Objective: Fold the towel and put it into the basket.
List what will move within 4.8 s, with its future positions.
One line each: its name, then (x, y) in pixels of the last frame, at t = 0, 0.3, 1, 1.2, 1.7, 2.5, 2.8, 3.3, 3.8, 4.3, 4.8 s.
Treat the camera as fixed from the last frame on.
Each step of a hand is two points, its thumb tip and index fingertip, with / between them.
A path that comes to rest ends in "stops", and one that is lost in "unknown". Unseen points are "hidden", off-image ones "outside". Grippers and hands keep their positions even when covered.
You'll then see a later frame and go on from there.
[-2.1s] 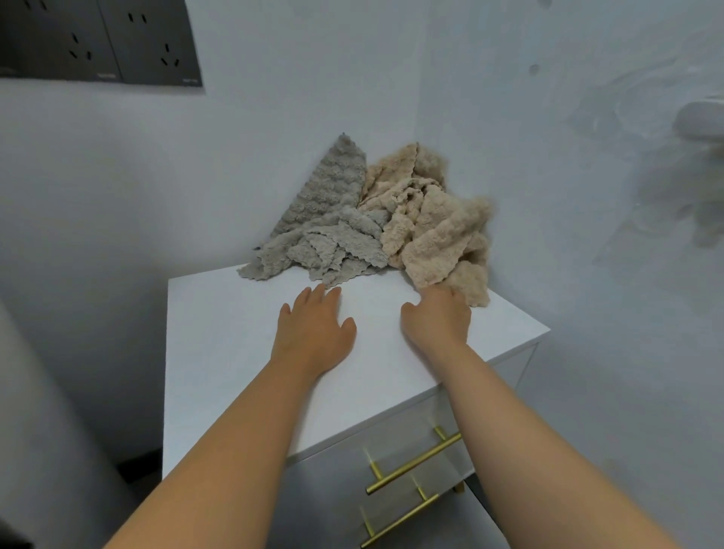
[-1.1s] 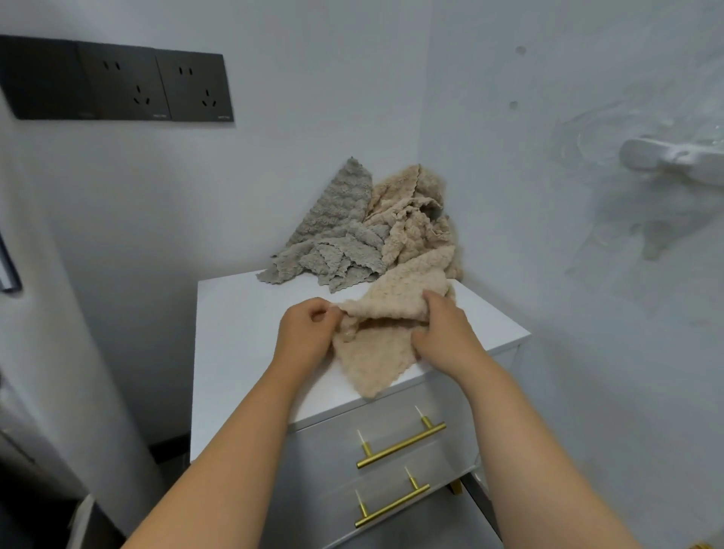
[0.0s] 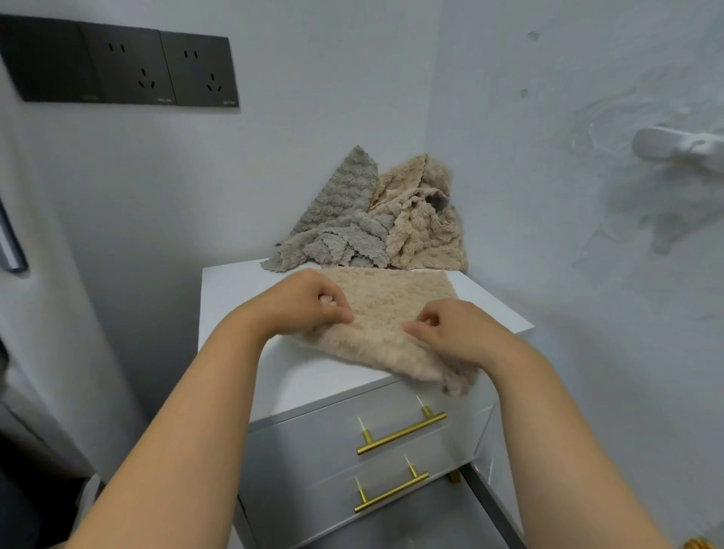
beige textured towel: (382, 323) (380, 310) (385, 324) (387, 336) (370, 323) (384, 322) (376, 337) (405, 356) stops
left hand: (354, 316)/(353, 316) (353, 303)/(342, 299) (320, 324)/(315, 326) (322, 330)/(318, 332) (303, 288)/(302, 288) (346, 303)/(341, 284) (349, 309)/(329, 320) (348, 302)/(357, 295) (361, 307)/(366, 292) (353, 295)/(367, 293) (362, 288)/(372, 286)
right hand: (399, 320)/(415, 329) (437, 332)/(433, 328) (474, 305)/(479, 326) (478, 317)/(492, 332) (454, 278)/(463, 298) (440, 299)/(447, 302) (413, 323)/(438, 316) (414, 305)/(423, 291) (398, 302)/(402, 291) (362, 347)/(381, 345) (378, 335)/(379, 344)

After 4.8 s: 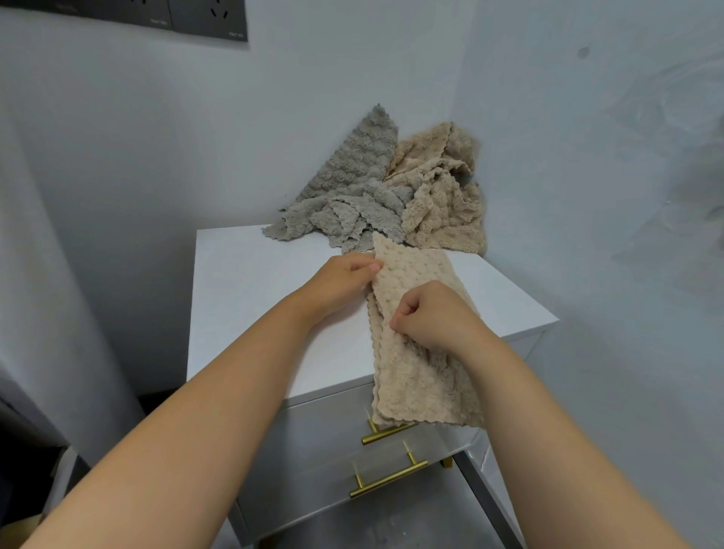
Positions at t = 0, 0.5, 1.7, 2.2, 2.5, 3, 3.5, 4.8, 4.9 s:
beige textured towel: (419, 337) (415, 340) (412, 346) (413, 330) (412, 324) (400, 320) (401, 327) (408, 344) (407, 344)
left hand: (377, 264)/(387, 263) (368, 276)/(372, 268) (374, 283)/(366, 242) (378, 266)/(352, 230) (369, 262)/(363, 245) (358, 246)/(355, 239) (352, 238)/(347, 243) (389, 253)/(373, 271) (393, 267)/(371, 277)
right hand: (393, 318)/(394, 329) (371, 329)/(379, 340) (422, 273)/(426, 286) (421, 266)/(417, 237) (422, 255)/(423, 226) (416, 256)/(420, 251) (413, 262)/(420, 269) (419, 267)/(429, 282) (419, 279)/(437, 290)

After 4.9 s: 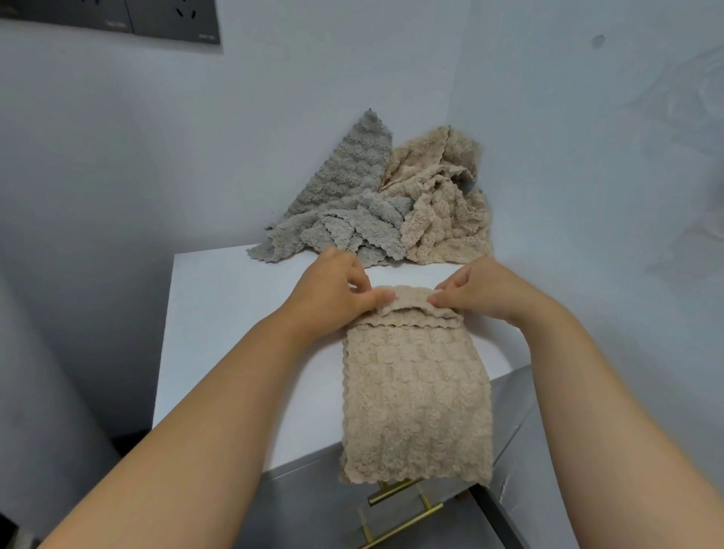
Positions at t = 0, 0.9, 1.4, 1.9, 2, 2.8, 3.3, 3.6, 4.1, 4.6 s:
beige textured towel: (415, 379) (411, 355) (401, 331) (401, 341) (402, 343) (400, 337) (395, 300) (398, 306) (404, 327) (410, 322)
left hand: (395, 291)/(371, 303) (372, 301)/(365, 288) (351, 283)/(352, 273) (371, 269)/(362, 299) (376, 291)/(358, 307) (372, 315)/(367, 299) (364, 290)/(356, 271) (365, 276)/(368, 290) (391, 316)/(375, 303) (400, 315)/(379, 282)
right hand: (424, 302)/(446, 314) (422, 301)/(426, 279) (426, 291)/(425, 275) (416, 323)/(423, 302) (413, 310)/(423, 312) (423, 321)/(424, 305) (423, 291)/(423, 269) (428, 313)/(428, 282) (419, 321)/(427, 312) (420, 322)/(447, 303)

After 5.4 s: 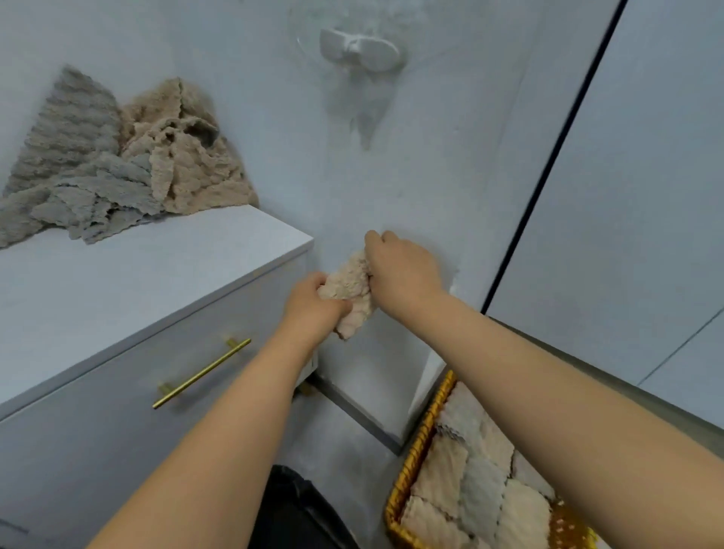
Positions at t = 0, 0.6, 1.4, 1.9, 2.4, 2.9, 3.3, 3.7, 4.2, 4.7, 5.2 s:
beige textured towel: (350, 292) (479, 363) (504, 409) (512, 434) (500, 429) (504, 420) (501, 419) (508, 423) (508, 423) hidden hidden
left hand: (347, 305)/(346, 291) (472, 384)/(464, 374) (486, 418)/(476, 420) (429, 433)/(417, 435) (428, 433)/(419, 441) (428, 433)/(420, 443) (428, 433)/(418, 442) (423, 432)/(426, 442) (389, 399)/(390, 389) (261, 286)/(272, 266) (124, 270)/(93, 235)
right hand: (387, 268)/(374, 249) (490, 352)/(496, 335) (512, 402)/(504, 401) (523, 418)/(530, 427) (512, 415)/(525, 418) (486, 421)/(498, 406) (494, 421)/(505, 407) (474, 413)/(482, 397) (428, 410)/(426, 399) (324, 304)/(327, 281) (179, 249)/(203, 237)

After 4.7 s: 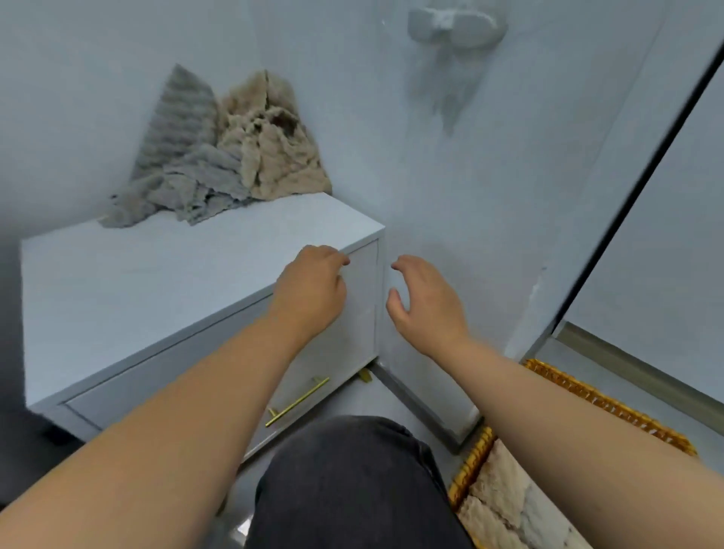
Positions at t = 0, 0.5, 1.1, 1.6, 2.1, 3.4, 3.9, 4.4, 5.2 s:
grey textured towel: (198, 190) (198, 190) (198, 186) (206, 181) (200, 183) (235, 175) (241, 241) (240, 268) (225, 259)
left hand: (333, 269)/(343, 251) (216, 248)/(193, 216) (200, 215)/(180, 181) (188, 202)/(146, 154) (190, 218)/(177, 197) (53, 114)/(85, 141) (121, 182)/(130, 178) (237, 253)/(221, 235) (235, 242)/(233, 246)
right hand: (392, 291)/(395, 268) (262, 231)/(281, 221) (235, 215)/(223, 191) (224, 184)/(229, 158) (218, 146)/(207, 135) (321, 83)/(309, 94) (313, 116)/(310, 115) (264, 237)/(268, 235) (287, 274)/(303, 278)

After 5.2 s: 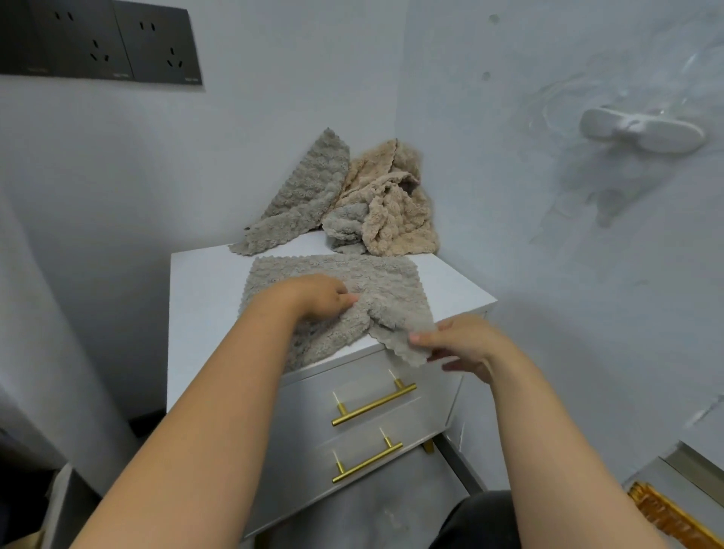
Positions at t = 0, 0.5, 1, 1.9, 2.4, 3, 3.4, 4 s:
grey textured towel: (339, 306) (347, 317) (337, 311) (344, 302) (345, 302) (355, 318) (350, 302) (348, 304)
left hand: (358, 294)/(348, 294) (351, 313)/(348, 283) (379, 381)/(362, 313) (350, 303)/(323, 327) (283, 332)/(285, 329) (287, 312)/(285, 316) (269, 271)/(268, 281) (319, 279)/(328, 260)
right hand: (403, 336)/(416, 342) (438, 305)/(453, 269) (403, 306)/(410, 293) (360, 338)/(371, 295) (449, 310)/(435, 307) (458, 289)/(464, 313) (438, 250)/(446, 266) (393, 270)/(402, 274)

